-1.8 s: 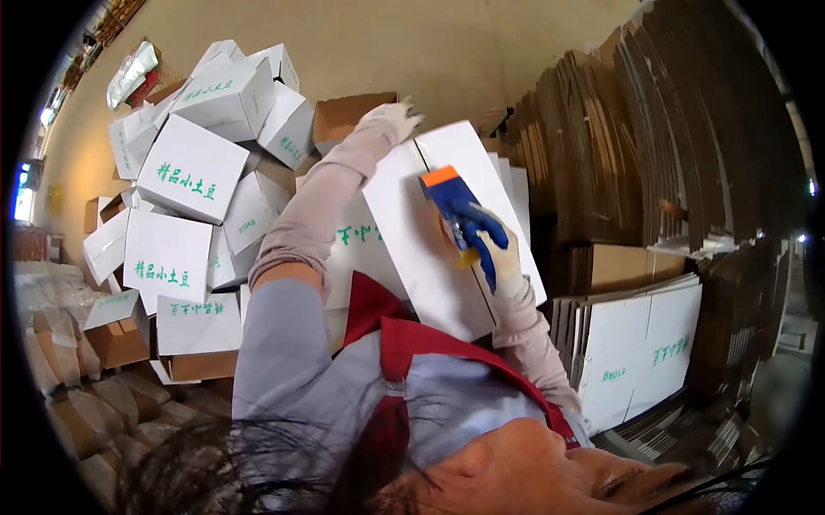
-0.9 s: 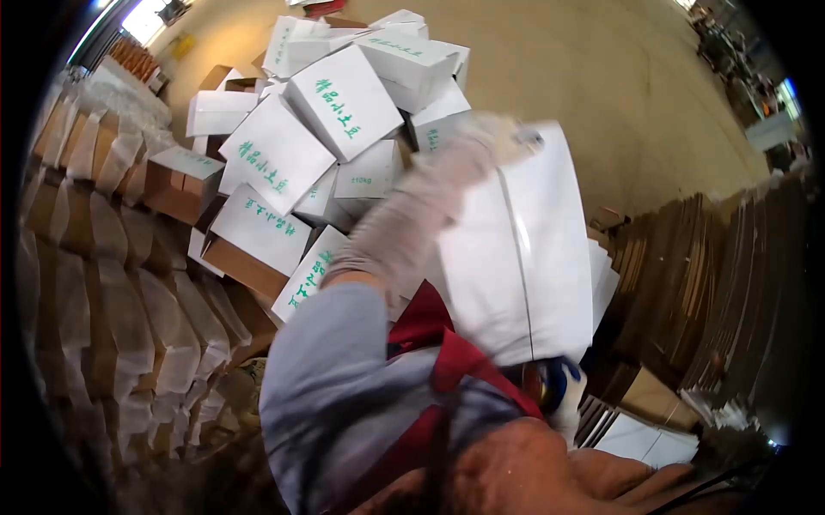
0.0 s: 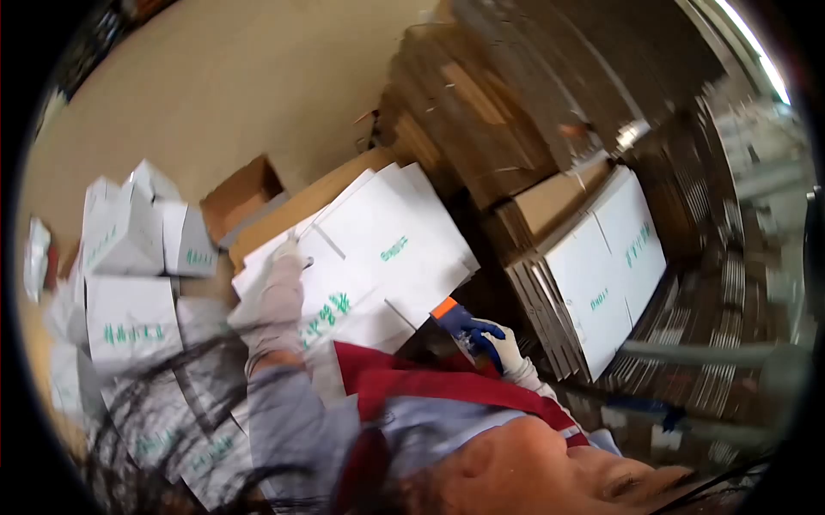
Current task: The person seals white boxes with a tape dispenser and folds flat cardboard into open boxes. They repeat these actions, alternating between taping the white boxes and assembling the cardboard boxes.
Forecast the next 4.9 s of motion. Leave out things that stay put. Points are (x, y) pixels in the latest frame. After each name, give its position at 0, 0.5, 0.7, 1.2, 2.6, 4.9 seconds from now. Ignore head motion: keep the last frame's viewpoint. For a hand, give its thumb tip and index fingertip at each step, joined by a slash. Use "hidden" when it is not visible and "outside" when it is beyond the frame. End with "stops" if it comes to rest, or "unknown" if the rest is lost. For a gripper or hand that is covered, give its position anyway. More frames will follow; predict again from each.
blue and orange tape dispenser: (462, 328) (565, 262) (528, 260) (502, 226) (417, 235) (490, 355)
white cardboard box with green print: (361, 264) (457, 313) (405, 328) (408, 316) (362, 281) (373, 269)
left hand: (309, 264)/(294, 239) (314, 352)/(313, 327) (351, 339)/(354, 293) (394, 419)/(392, 394) (307, 189)/(281, 168) (318, 195)/(296, 200)
right hand: (476, 335)/(468, 322) (571, 274)/(566, 257) (522, 286)/(518, 269) (481, 264)/(476, 248) (413, 283)/(400, 270) (484, 349)/(475, 340)

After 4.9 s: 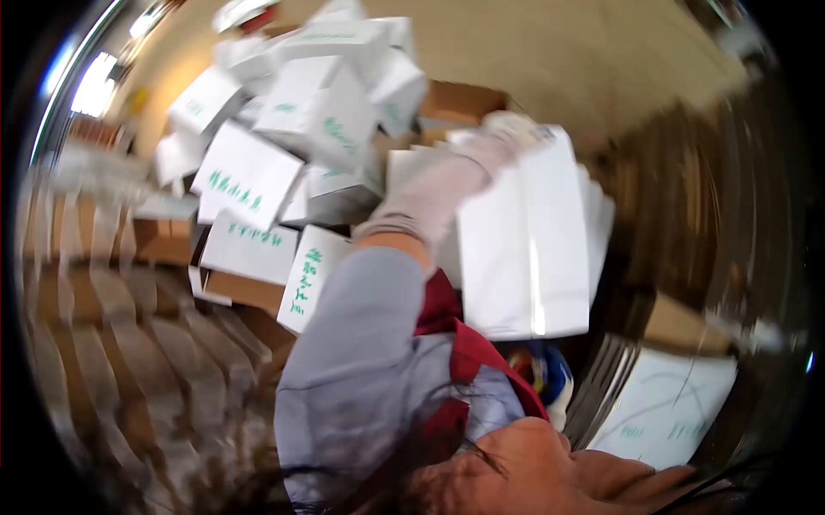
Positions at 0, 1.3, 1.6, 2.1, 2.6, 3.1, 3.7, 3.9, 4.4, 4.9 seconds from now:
blue and orange tape dispenser: (541, 371) (553, 362) (680, 366) (574, 310) (646, 249) (637, 239) (595, 236) (591, 243) (548, 238) (551, 216)
white cardboard box with green print: (522, 238) hidden (175, 197) stops
white cardboard box with green print: (419, 180) (505, 238) (519, 250) (509, 243) (549, 238) (532, 216) (520, 239) (524, 243) stops
left hand: (547, 142)/(526, 132) (486, 188)/(488, 162) (486, 238)/(498, 210) (489, 257)/(499, 248) (545, 393)/(561, 357) (558, 268)/(567, 241) (536, 121)/(528, 96) (565, 156)/(553, 134) (548, 176)/(533, 187) (535, 157)/(530, 153)
right hand: (542, 362)/(544, 349) (546, 379)/(554, 368) (654, 393)/(666, 374) (544, 327)/(558, 315) (615, 258)/(618, 249) (611, 251)/(619, 234) (558, 264)/(564, 247) (575, 271)/(582, 251) (552, 288)/(546, 266) (562, 259)/(558, 237)

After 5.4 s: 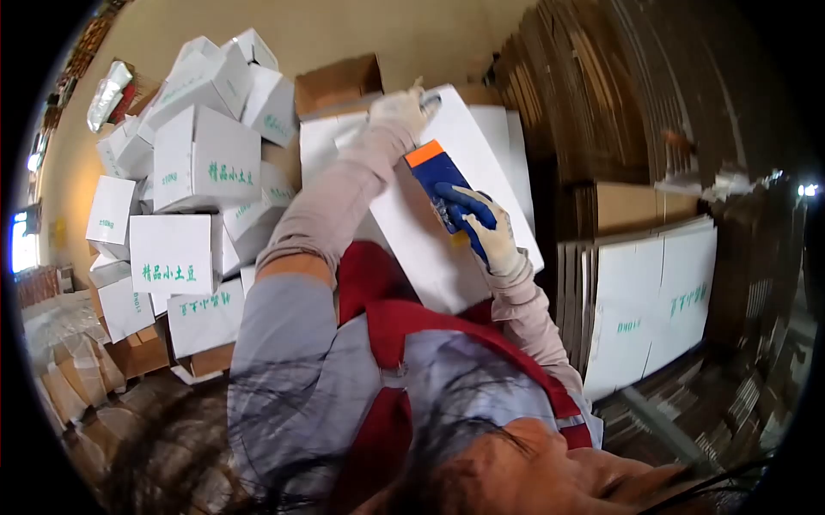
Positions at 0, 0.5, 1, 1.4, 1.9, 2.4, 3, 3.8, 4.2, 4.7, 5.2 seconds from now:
blue and orange tape dispenser: (442, 184) (507, 324) (277, 268) (422, 244) (538, 263) (574, 160) (542, 139) (539, 135) (485, 150) (430, 171) (428, 170)
white cardboard box with green print: (438, 200) (440, 200) (80, 254) (95, 242) stops
white cardboard box with green print: (325, 148) (325, 148) (325, 148) (400, 172) (415, 202) (416, 200) (432, 189) (421, 179) (412, 187) (428, 182) (419, 184)
left hand: (432, 98)/(413, 92) (430, 95)/(411, 91) (50, 321)/(40, 332) (392, 137)/(382, 101) (388, 158)/(381, 132) (375, 211)/(376, 192) (474, 331)/(459, 297) (392, 163)/(393, 142) (397, 79)/(387, 57) (386, 84)/(386, 95) (402, 132)/(405, 140)
right hand: (467, 225)/(457, 202) (504, 327)/(506, 313) (335, 265)/(310, 251) (440, 255)/(434, 240) (550, 283)/(550, 269) (564, 206)/(571, 183) (503, 152)/(512, 140) (488, 156)/(500, 145) (464, 192)/(459, 173) (449, 215)/(440, 195) (453, 216)/(441, 195)

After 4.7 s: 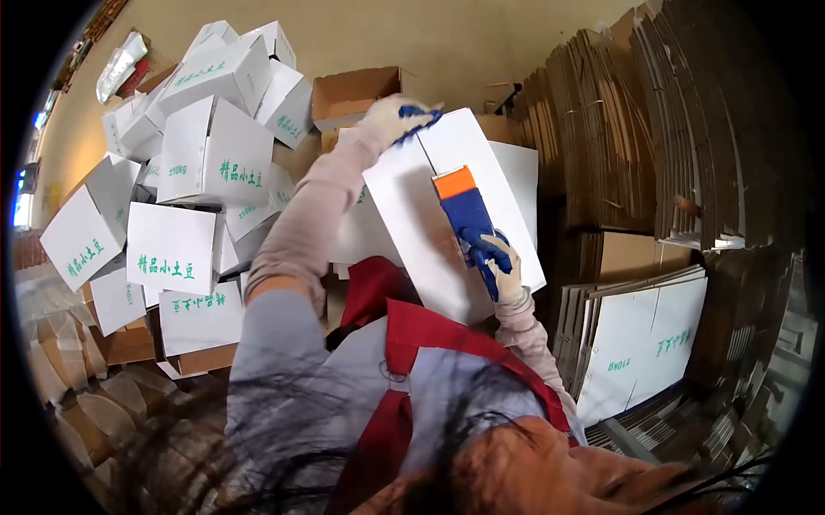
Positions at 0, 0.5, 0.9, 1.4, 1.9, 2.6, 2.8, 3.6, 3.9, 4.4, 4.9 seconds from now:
blue and orange tape dispenser: (465, 215) (463, 213) (461, 206) (498, 340) (425, 284) (450, 283) (494, 322) (543, 266) (548, 234) (569, 197) (560, 194)
white cardboard box with green print: (451, 216) (442, 217) (445, 216) (446, 223) (256, 200) hidden hidden (127, 412) stops
white cardboard box with green print: (361, 225) (361, 225) (361, 225) (361, 225) (361, 225) (432, 198) (440, 214) (449, 261) (460, 252) (456, 231) (452, 241)
left hand: (431, 117)/(425, 125) (439, 169)/(440, 176) (391, 124)/(379, 117) (457, 126)/(436, 115) (83, 277)/(59, 278) (437, 155)/(438, 123) (434, 180)/(443, 150) (424, 258)/(437, 233) (414, 298)/(432, 270) (489, 316)/(473, 292) (440, 176)/(433, 138)
right hand: (480, 261)/(472, 239) (483, 262)/(473, 238) (478, 234)/(468, 208) (507, 362)/(508, 350) (418, 279)/(405, 259) (461, 299)/(459, 285) (501, 338)/(499, 326) (517, 296)/(529, 274) (526, 260)/(536, 245) (529, 209)/(538, 198) (526, 207)/(535, 196)

